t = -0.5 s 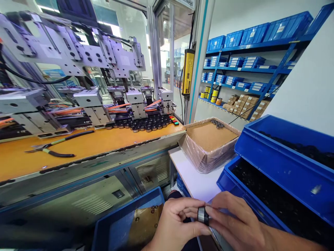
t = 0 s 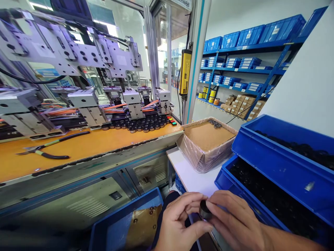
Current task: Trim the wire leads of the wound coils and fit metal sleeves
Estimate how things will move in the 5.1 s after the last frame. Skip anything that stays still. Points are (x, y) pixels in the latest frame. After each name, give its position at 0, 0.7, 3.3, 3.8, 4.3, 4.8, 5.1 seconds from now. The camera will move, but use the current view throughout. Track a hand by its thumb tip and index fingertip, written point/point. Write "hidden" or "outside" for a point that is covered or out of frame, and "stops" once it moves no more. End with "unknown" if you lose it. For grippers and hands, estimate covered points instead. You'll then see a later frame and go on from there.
silver metal sleeve ring: hidden hidden hidden hidden (173, 187) (194, 209) (204, 212)
left hand: (216, 230)/(208, 200) (198, 207)/(205, 192) (219, 130)/(218, 127) (219, 131)/(220, 129) (179, 193)/(180, 181) (204, 226)/(200, 201) (214, 232)/(208, 203)

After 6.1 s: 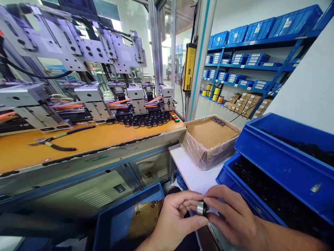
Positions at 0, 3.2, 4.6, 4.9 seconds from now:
silver metal sleeve ring: hidden (184, 203) (190, 250) outside
black plastic insert cap: hidden hidden (197, 250) outside
left hand: (209, 226)/(205, 199) (195, 222)/(190, 197) outside/(203, 239) outside

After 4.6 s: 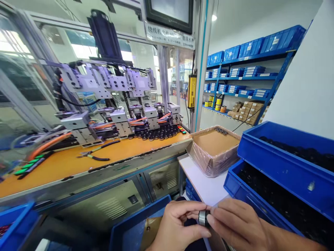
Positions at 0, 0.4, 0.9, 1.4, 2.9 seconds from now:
silver metal sleeve ring: (202, 218) (163, 237) (75, 240) (51, 170) (33, 84)
black plastic insert cap: (207, 218) (169, 239) (79, 233) (53, 167) (37, 83)
left hand: (215, 243)/(210, 209) outside/(170, 223) outside/(69, 235) (55, 178)/(49, 163) (28, 81)/(45, 93)
right hand: (226, 233)/(208, 223) (180, 248)/(170, 240) (89, 231)/(84, 231) (57, 167)/(55, 167) (37, 80)/(27, 78)

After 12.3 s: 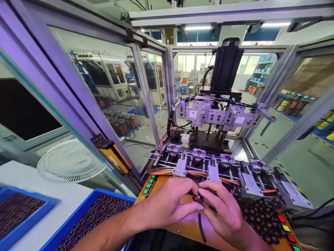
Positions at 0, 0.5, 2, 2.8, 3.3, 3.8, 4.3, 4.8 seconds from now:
copper-wound coil with wire leads: (198, 199) (192, 204) (185, 199) (184, 202) (182, 204) (182, 208) (181, 212) (180, 213)
left hand: (202, 208)/(200, 200) (191, 204)/(195, 206) (187, 210)/(181, 182) (187, 212)/(180, 186) (186, 215)/(179, 189) (185, 220)/(178, 192) (186, 221)/(179, 194) (185, 221)/(179, 195)
right hand: (206, 198)/(199, 191) (195, 204)/(193, 199) (192, 202)/(194, 213) (191, 212)/(195, 221) (190, 209)/(190, 220) (193, 212)/(190, 222) (191, 219)/(188, 228) (189, 220)/(185, 229)

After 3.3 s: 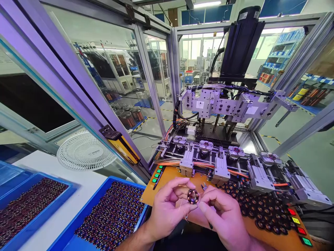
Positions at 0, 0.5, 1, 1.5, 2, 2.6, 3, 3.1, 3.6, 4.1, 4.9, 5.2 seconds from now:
copper-wound coil with wire leads: (193, 197) (193, 200) (193, 203) (192, 204) (192, 203) (193, 203) (194, 203) (193, 202) (190, 197) (189, 197) (191, 203) (191, 204)
left hand: (196, 207)/(190, 181) (196, 211)/(189, 184) (196, 212)/(190, 186) (195, 212)/(189, 187) (197, 214)/(190, 187) (197, 213)/(191, 185) (198, 214)/(192, 185) (196, 211)/(191, 185) (191, 201)/(190, 185) (192, 204)/(185, 184) (185, 208)/(192, 197) (186, 207)/(193, 197)
right hand: (200, 201)/(201, 212) (204, 204)/(201, 213) (202, 210)/(199, 219) (200, 211)/(196, 220) (200, 207)/(200, 217) (197, 204)/(200, 218) (197, 206)/(202, 211) (196, 206)/(202, 209) (201, 204)/(196, 204) (196, 201)/(195, 209) (199, 208)/(194, 210) (200, 207)/(195, 209)

